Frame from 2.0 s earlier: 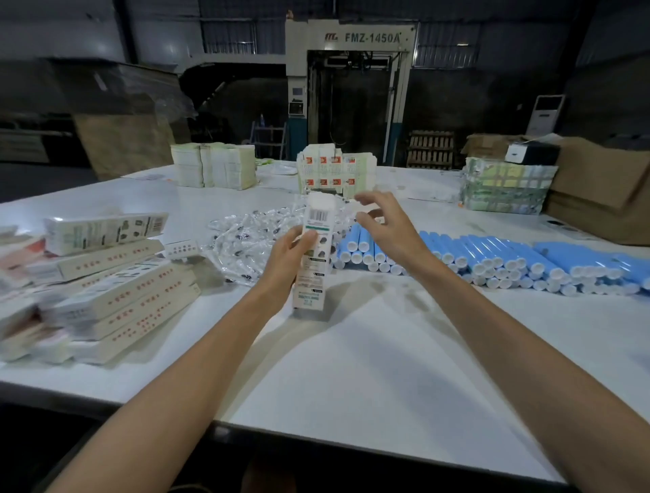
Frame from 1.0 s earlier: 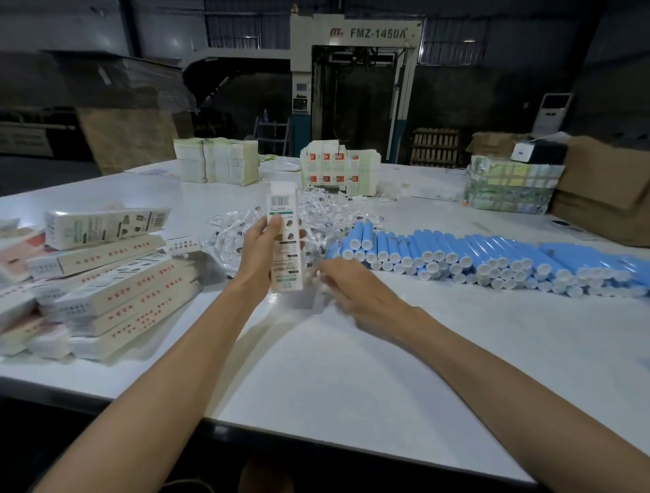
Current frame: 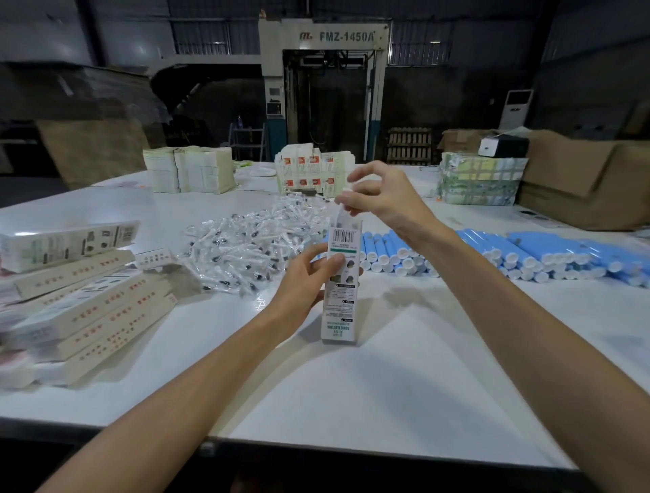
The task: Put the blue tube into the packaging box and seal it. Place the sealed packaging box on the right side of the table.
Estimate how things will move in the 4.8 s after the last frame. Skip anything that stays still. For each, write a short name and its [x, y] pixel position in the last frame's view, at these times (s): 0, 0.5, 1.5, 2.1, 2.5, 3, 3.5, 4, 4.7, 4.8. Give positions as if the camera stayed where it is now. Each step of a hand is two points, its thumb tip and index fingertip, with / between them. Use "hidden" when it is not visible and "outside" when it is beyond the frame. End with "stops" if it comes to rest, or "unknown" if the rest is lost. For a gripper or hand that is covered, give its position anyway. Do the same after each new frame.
white printed packaging box: [342, 280] [333, 275] [346, 298] [342, 301] [346, 305] [343, 296] [343, 301] [338, 284] outside outside
left hand: [339, 257]/[340, 247] [333, 252]/[329, 241] [350, 269]/[345, 238] [347, 268]/[342, 241] [352, 274]/[340, 237] [343, 267]/[336, 234] [346, 267]/[337, 241] [335, 259]/[316, 234] [359, 309]/[374, 305] [352, 306]/[365, 304]
right hand: [341, 197]/[353, 185] [348, 213]/[340, 204] [367, 234]/[367, 233] [357, 234]/[351, 240] [359, 243]/[357, 244] [351, 246]/[345, 240] [351, 245]/[345, 241] [346, 246]/[321, 259] [621, 271]/[642, 269] outside

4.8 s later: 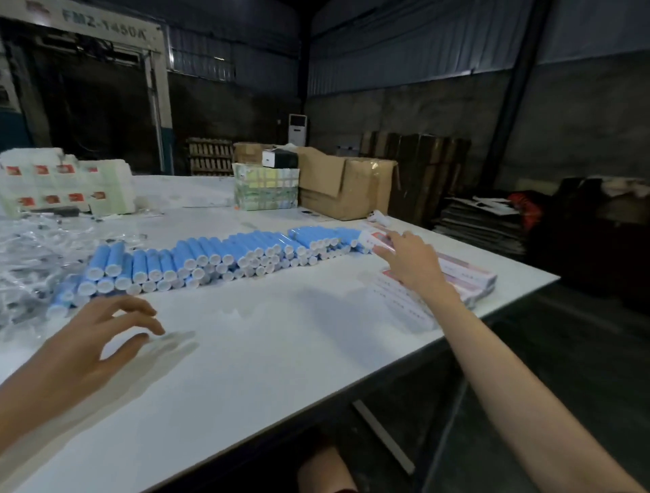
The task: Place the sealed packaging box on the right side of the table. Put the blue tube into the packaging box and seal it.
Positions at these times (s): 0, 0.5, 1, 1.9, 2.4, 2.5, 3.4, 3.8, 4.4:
white printed packaging box: [380, 242] [440, 269] [443, 274] hidden hidden hidden hidden hidden hidden
white printed packaging box: hidden hidden hidden hidden outside outside [50, 309] [16, 309] [0, 302]
blue tube with white cap: [116, 258] [116, 258] [116, 258] [116, 258] [116, 258] [116, 258] [116, 258] [114, 258] [127, 233]
left hand: [133, 337]/[150, 329] [135, 337]/[151, 340] [118, 323]/[130, 314] outside outside outside [64, 287]/[77, 290] [37, 290]/[41, 286] [38, 284]/[44, 277]
right hand: [378, 247]/[391, 240] [423, 265]/[433, 255] [255, 244]/[260, 255] [87, 313]/[100, 328] [87, 313]/[101, 328] [88, 310]/[99, 326] [90, 274]/[83, 286] [110, 244]/[122, 251] [129, 241]/[138, 237]

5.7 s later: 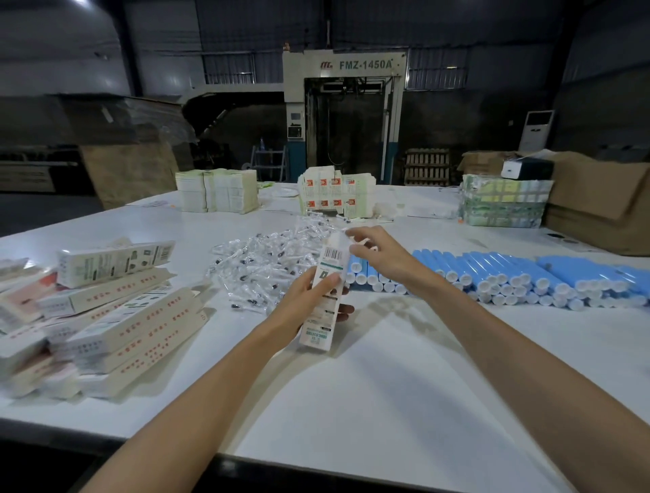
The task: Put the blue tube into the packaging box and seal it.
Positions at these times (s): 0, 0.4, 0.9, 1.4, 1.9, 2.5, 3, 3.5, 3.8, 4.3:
white printed packaging box: [326, 293] [262, 276] [277, 274] [351, 295] [366, 307] [358, 301] [382, 299] [379, 315] [386, 315] [385, 322]
small clear-wrapped brush head: hidden [321, 285] [333, 294] [408, 238] [383, 241] hidden hidden hidden hidden hidden
left hand: [339, 276]/[338, 270] [256, 254]/[257, 255] [267, 261]/[280, 261] [354, 282]/[351, 274] [373, 293]/[367, 281] [364, 285]/[362, 276] [390, 282]/[376, 242] [383, 293]/[377, 260] [394, 292]/[386, 258] [396, 298]/[389, 264]
right hand: [350, 244]/[345, 233] [325, 282]/[321, 278] [343, 302]/[343, 297] [420, 250]/[422, 242] [394, 223]/[405, 215] [384, 252]/[384, 240] [393, 273]/[397, 245] [389, 281]/[382, 270] [410, 260]/[403, 258] [410, 262]/[408, 261]

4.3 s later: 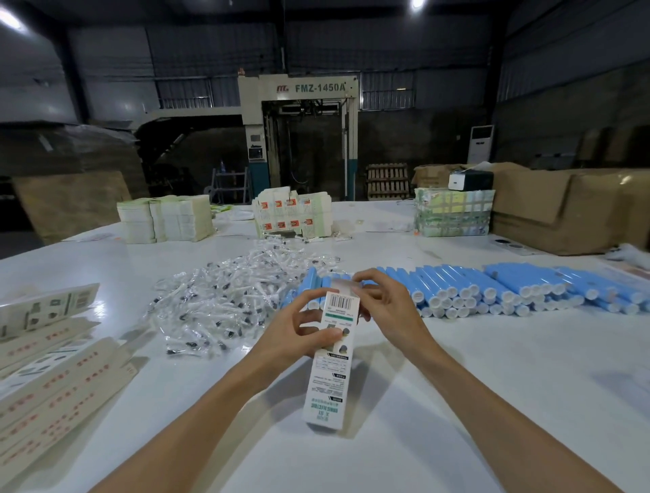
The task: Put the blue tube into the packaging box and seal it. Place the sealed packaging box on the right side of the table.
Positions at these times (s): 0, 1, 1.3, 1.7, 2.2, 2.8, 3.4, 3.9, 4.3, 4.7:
white printed packaging box: [332, 356] [327, 357] [327, 357] [328, 355] [333, 352] [361, 342] outside outside outside hidden
left hand: [341, 329]/[333, 291] [341, 328]/[325, 283] [339, 328]/[328, 277] [335, 326]/[324, 285] [336, 323]/[325, 287] [344, 324]/[325, 285] [354, 355]/[367, 341] [353, 356]/[368, 344] [330, 331]/[343, 326] [297, 329]/[306, 328]
right hand: [355, 287]/[352, 287] [349, 290]/[350, 291] [348, 290]/[344, 293] [337, 296]/[332, 289] [340, 292]/[336, 278] [350, 296]/[338, 303] outside outside [417, 301]/[417, 308] [334, 322]/[336, 330]

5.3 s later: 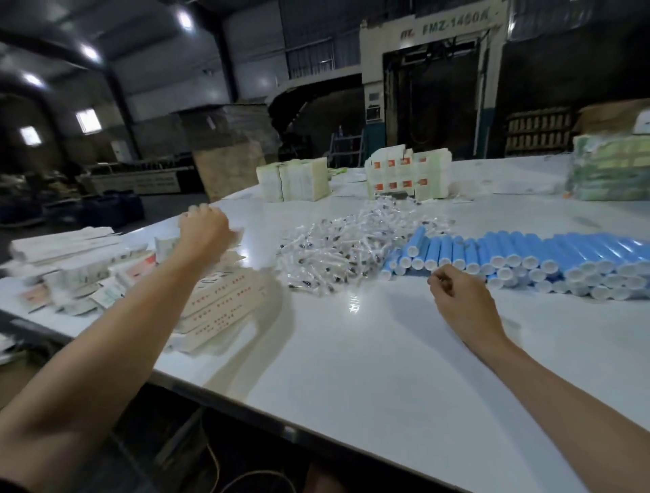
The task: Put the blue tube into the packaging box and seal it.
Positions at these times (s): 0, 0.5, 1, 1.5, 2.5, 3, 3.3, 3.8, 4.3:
white printed packaging box: [198, 244] [272, 214] [368, 256] [362, 259] [394, 278] [393, 277] [367, 257] [315, 240] [346, 233]
blue tube with white cap: [416, 241] [416, 241] [416, 241] [417, 241] [457, 176] [418, 213] hidden hidden hidden
left hand: [229, 229]/[208, 216] [282, 208]/[269, 214] [376, 246]/[382, 250] [366, 246]/[369, 249] [411, 269]/[409, 259] [409, 267]/[405, 258] [373, 243]/[375, 241] [319, 225]/[318, 228] [355, 229]/[353, 221]
right hand: [434, 280]/[435, 291] [431, 281]/[432, 293] [440, 248]/[435, 249] [432, 248]/[414, 240] [449, 165]/[460, 164] [410, 219]/[412, 202] [432, 220]/[427, 212] [330, 286]/[324, 286] [392, 264]/[383, 258]

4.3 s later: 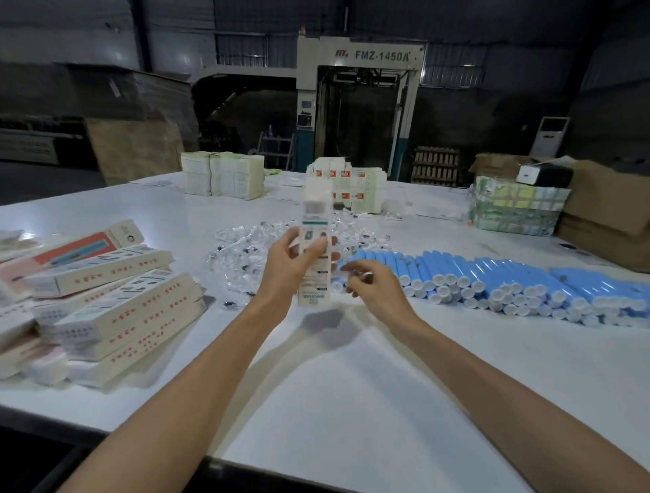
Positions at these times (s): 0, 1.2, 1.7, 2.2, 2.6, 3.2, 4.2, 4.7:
white printed packaging box: [316, 244] [368, 294] [368, 292] [363, 289] [366, 287] [371, 301] [377, 320] [375, 320]
small clear-wrapped brush head: [343, 276] [379, 225] [394, 221] [382, 230] hidden hidden hidden hidden
left hand: [324, 241]/[319, 232] [384, 290]/[373, 272] [386, 288]/[374, 266] [382, 284]/[369, 267] [381, 282]/[368, 263] [377, 267]/[366, 229] [387, 285]/[384, 253] [388, 290]/[380, 252]
right hand: [352, 278]/[343, 272] [377, 217]/[390, 208] [399, 199]/[406, 193] [369, 230]/[380, 230] [382, 252]/[388, 226] [382, 265]/[382, 243] [406, 253]/[398, 250] [396, 248]/[394, 253]

